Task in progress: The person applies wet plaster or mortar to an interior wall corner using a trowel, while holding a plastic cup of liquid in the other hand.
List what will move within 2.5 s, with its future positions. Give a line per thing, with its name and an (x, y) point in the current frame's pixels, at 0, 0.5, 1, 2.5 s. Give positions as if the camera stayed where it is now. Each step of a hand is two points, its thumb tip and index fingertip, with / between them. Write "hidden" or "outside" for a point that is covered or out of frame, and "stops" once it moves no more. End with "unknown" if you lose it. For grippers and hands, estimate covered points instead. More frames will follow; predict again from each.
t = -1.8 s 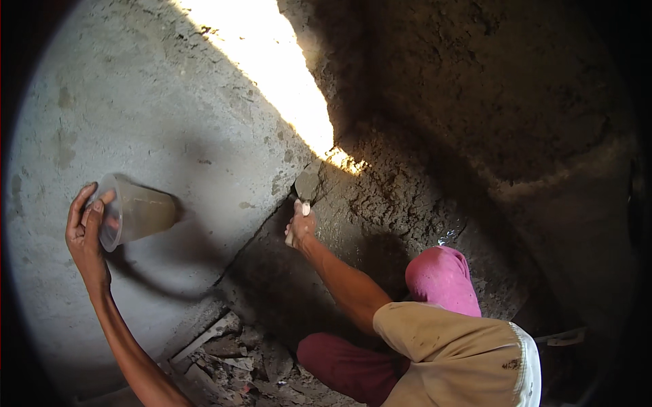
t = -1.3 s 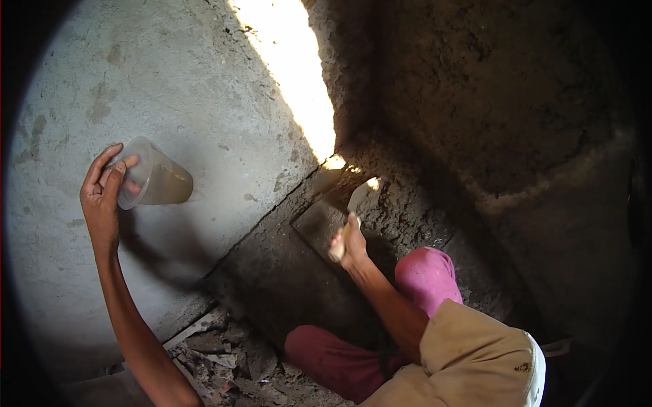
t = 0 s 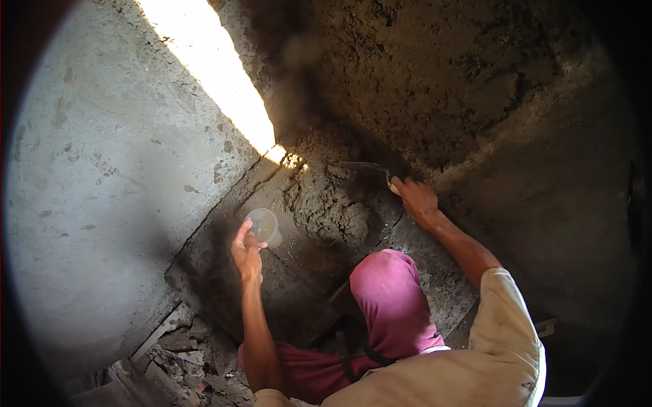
metal trowel with wooden handle: (371, 169) (369, 218) (389, 228) hidden
translucent plastic cup: (261, 226) (276, 216) (313, 218) outside
left hand: (253, 232)/(251, 221) (276, 237)/(266, 211) (320, 213)/(307, 203) outside
right hand: (402, 197)/(395, 188) (379, 237)/(379, 227) (411, 269)/(413, 254) (422, 212)/(418, 201)

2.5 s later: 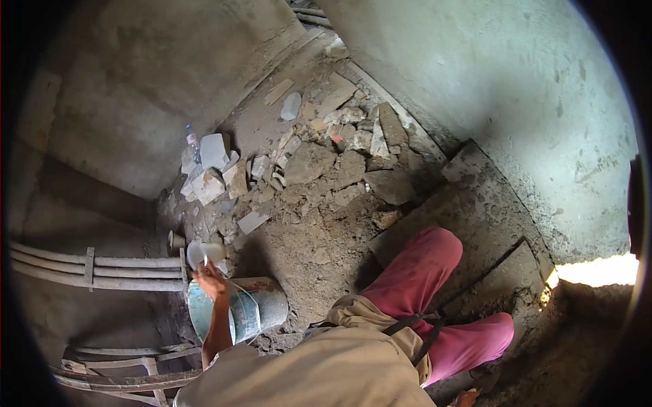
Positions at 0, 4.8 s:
right hand: (465, 387)/(473, 385) (492, 365)/(500, 364)

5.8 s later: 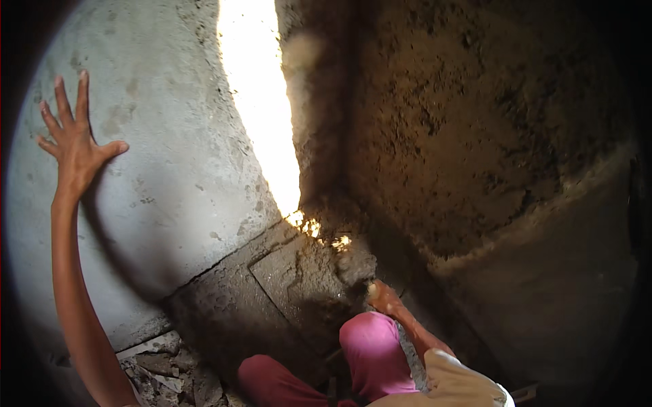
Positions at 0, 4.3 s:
metal trowel with wooden handle: (360, 270) (346, 276)
left hand: (124, 139)/(87, 76) (105, 127)/(85, 72)

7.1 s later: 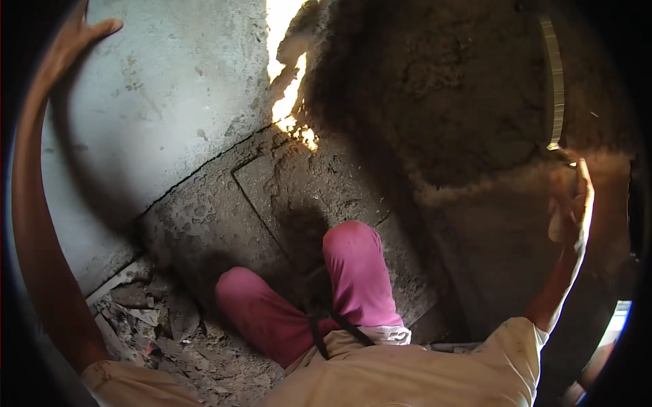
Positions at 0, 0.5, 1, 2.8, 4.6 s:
metal trowel with wooden handle: (556, 117) (379, 193) (367, 174) (376, 179) (356, 185)
right hand: (547, 178)/(550, 159) (379, 217)/(386, 214) (390, 203)/(392, 191) (395, 209)/(399, 196) (379, 211)/(384, 201)

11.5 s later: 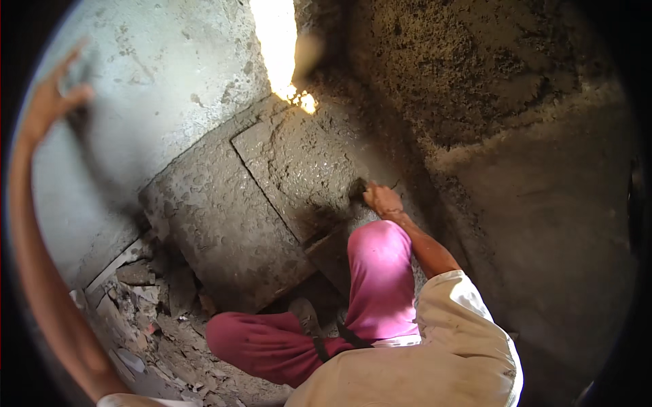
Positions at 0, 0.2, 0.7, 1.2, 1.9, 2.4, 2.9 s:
metal trowel with wooden handle: (359, 177) (369, 179) (253, 219) outside (413, 158) (381, 152) (353, 151)
right hand: (377, 193)/(383, 192) (379, 196)/(384, 189) (327, 220)/(313, 202) outside (436, 180)/(445, 167) (388, 168)/(393, 164) (381, 176)/(383, 163)

